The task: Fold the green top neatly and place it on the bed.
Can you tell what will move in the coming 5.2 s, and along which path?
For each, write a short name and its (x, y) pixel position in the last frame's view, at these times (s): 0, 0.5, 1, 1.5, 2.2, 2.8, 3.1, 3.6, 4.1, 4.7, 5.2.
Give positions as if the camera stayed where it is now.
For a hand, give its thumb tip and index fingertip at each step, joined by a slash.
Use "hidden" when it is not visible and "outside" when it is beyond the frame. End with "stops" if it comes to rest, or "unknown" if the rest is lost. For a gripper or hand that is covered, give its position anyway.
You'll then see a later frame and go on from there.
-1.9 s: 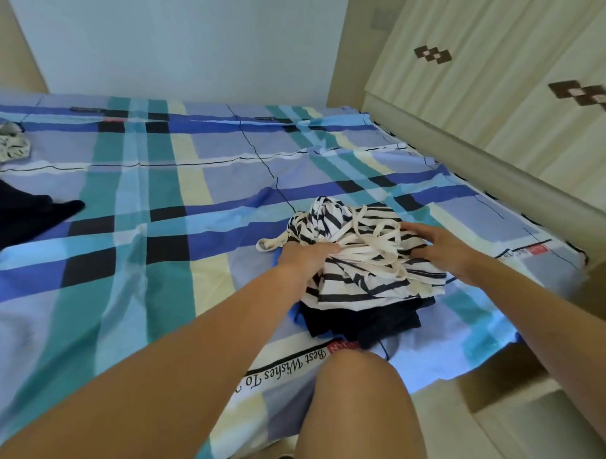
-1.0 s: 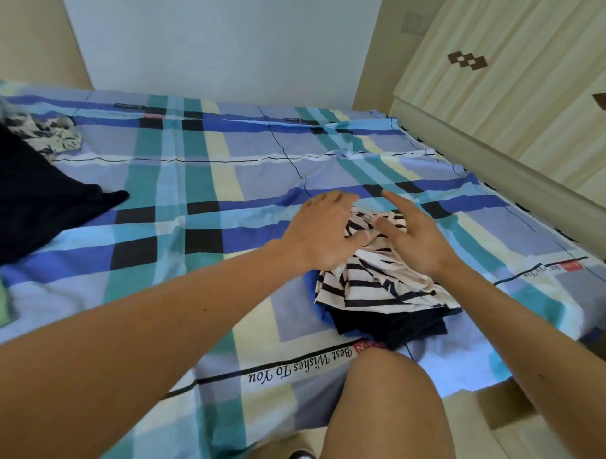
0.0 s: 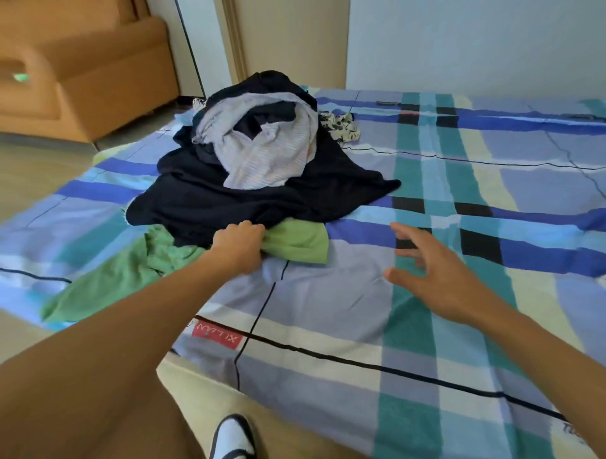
green top: (185, 260) (272, 267) (465, 245) (441, 270) (432, 251) (463, 301) (456, 285) (475, 322) (447, 301) (469, 197) (547, 86)
left hand: (257, 252)/(257, 237) (393, 254)/(405, 262) (307, 215)/(285, 216) (484, 371)/(482, 298) (427, 193)/(446, 181) (392, 285)/(395, 300) (399, 199)/(417, 216) (407, 304)/(406, 285) (365, 324)/(378, 302) (477, 35)/(470, 49) outside
right hand: (383, 271)/(391, 222) (377, 271)/(370, 260) (604, 186)/(579, 173) (595, 229)/(591, 240) (492, 302)/(478, 237) (546, 334)/(535, 294) (591, 389)/(577, 366) (495, 396)/(463, 321) (510, 316)/(566, 300) (519, 317)/(501, 287) outside

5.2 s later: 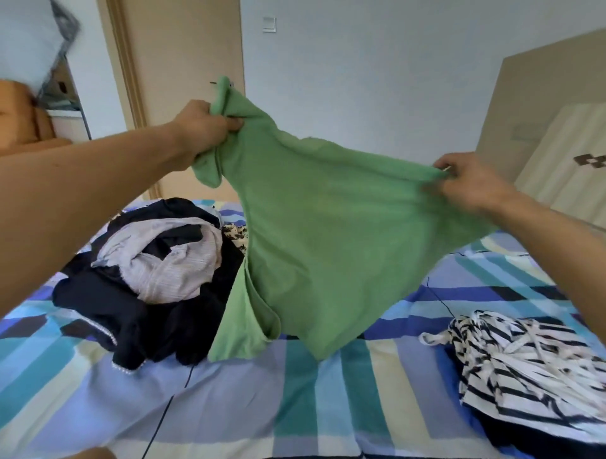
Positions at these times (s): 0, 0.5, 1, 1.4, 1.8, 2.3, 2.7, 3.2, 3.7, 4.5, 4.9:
green top: (331, 232) (340, 273) (352, 226) (384, 251) (353, 243) (312, 331) (300, 373) (306, 356) (315, 371) (313, 368) (313, 365)
left hand: (243, 119)/(236, 126) (309, 254)/(276, 242) (332, 315)/(299, 290) (221, 211)/(227, 205) outside/(181, 16) (256, 179)/(247, 188) (300, 277)/(295, 269) (281, 458)/(302, 423) (310, 419)/(311, 415) (257, 276)/(259, 255) (270, 258)/(267, 253)
right hand: (435, 188)/(428, 180) (328, 181)/(327, 176) (337, 95)/(333, 99) (432, 91)/(429, 75) unknown

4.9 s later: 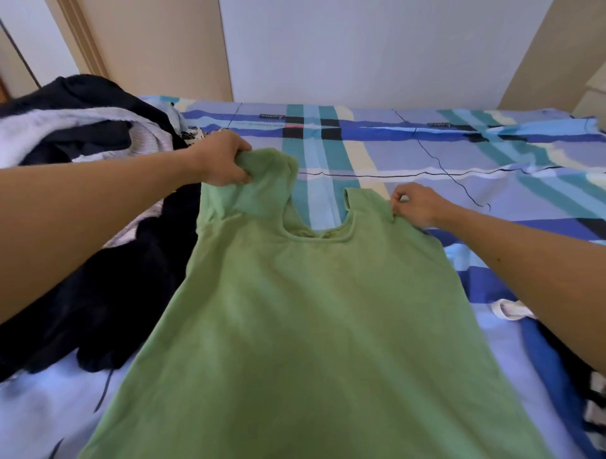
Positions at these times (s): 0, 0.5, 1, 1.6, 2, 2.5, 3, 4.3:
green top: (317, 336) (328, 399) outside outside (330, 417) (317, 419) (311, 437) outside
left hand: (247, 177)/(243, 169) (190, 210)/(229, 217) outside/(207, 458) outside (382, 363)/(386, 290) (369, 406)/(441, 347) outside (388, 453)/(419, 404)
right hand: (397, 207)/(394, 211) (437, 197)/(439, 189) outside outside (428, 329)/(456, 305) (450, 324)/(469, 293) (473, 445)/(483, 435) outside/(531, 423)

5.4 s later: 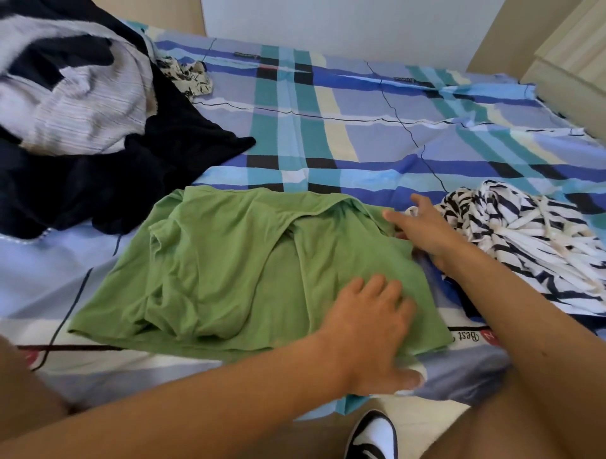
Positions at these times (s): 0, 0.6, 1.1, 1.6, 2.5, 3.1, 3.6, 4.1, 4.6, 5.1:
green top: (270, 270) (263, 269) (184, 261) (194, 281) (280, 267) (316, 254) (317, 271) outside (578, 250) (572, 260)
left hand: (418, 369)/(393, 312) (468, 308)/(403, 308) (123, 292)/(108, 289) (206, 260)/(200, 218) (190, 222)/(162, 231) (257, 243)/(258, 221) (256, 288)/(274, 237) (518, 185)/(516, 109) (513, 252)/(500, 191) (549, 300)/(522, 208)
right hand: (381, 211)/(409, 197) (358, 193)/(356, 183) (186, 152)/(199, 138) (207, 233)/(218, 198) (368, 230)/(363, 215) (398, 241)/(386, 226) (387, 281)/(365, 241) outside outside (566, 249)/(571, 222)

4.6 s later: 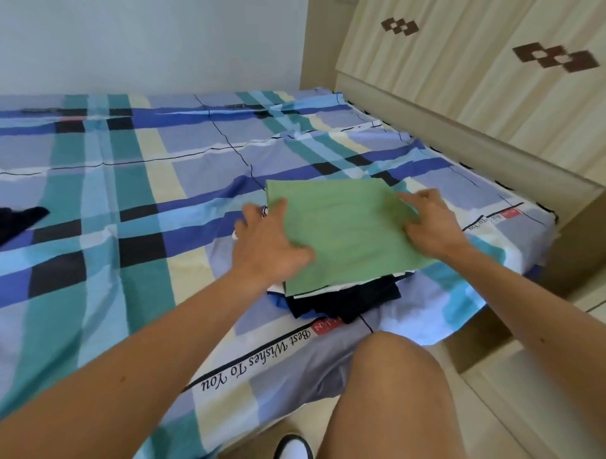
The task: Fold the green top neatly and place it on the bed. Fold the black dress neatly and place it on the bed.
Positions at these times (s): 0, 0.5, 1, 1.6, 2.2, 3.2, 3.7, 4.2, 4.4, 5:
green top: (346, 232) (298, 240) stops
black dress with pearl-trimmed collar: (17, 222) (17, 222) (17, 222) (17, 222) outside (60, 277) (100, 265) (58, 243) (49, 240) (126, 245)
left hand: (308, 248)/(286, 199) (349, 277)/(319, 204) (241, 210)/(230, 170) outside outside outside outside (4, 301)/(1, 266) outside (79, 304)/(93, 290)
right hand: (409, 224)/(398, 194) (355, 228)/(360, 204) (277, 199)/(277, 175) outside (16, 316)/outside (128, 238)/(103, 229) (206, 184)/(195, 154) (71, 282)/(62, 278) (106, 199)/(108, 200) (113, 229)/(134, 185)

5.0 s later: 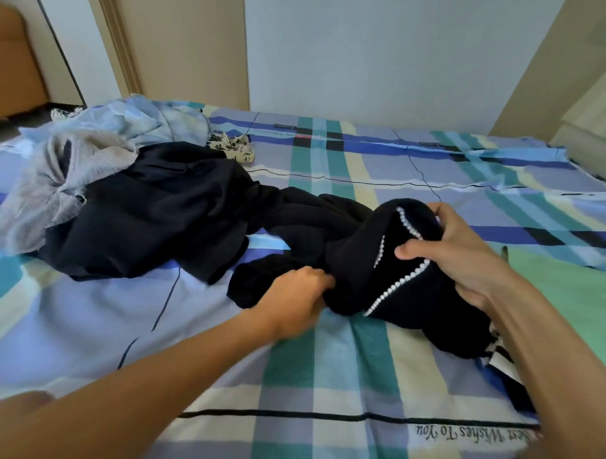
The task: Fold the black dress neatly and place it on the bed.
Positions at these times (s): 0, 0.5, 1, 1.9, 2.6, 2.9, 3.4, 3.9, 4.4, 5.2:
black dress with pearl-trimmed collar: (365, 260) (321, 259) (324, 269) (321, 267) (331, 254) (340, 198) outside (255, 290) (279, 337) (287, 316)
left hand: (322, 295)/(330, 287) (206, 192)/(216, 199) (297, 289)/(299, 279) (252, 305)/(272, 288) (259, 216)/(277, 220) (243, 59)/(237, 87) unknown
right hand: (396, 254)/(408, 218) (450, 252)/(446, 237) (430, 252)/(439, 256) (447, 289)/(433, 221) (408, 248)/(406, 233) (492, 88)/(493, 98) unknown

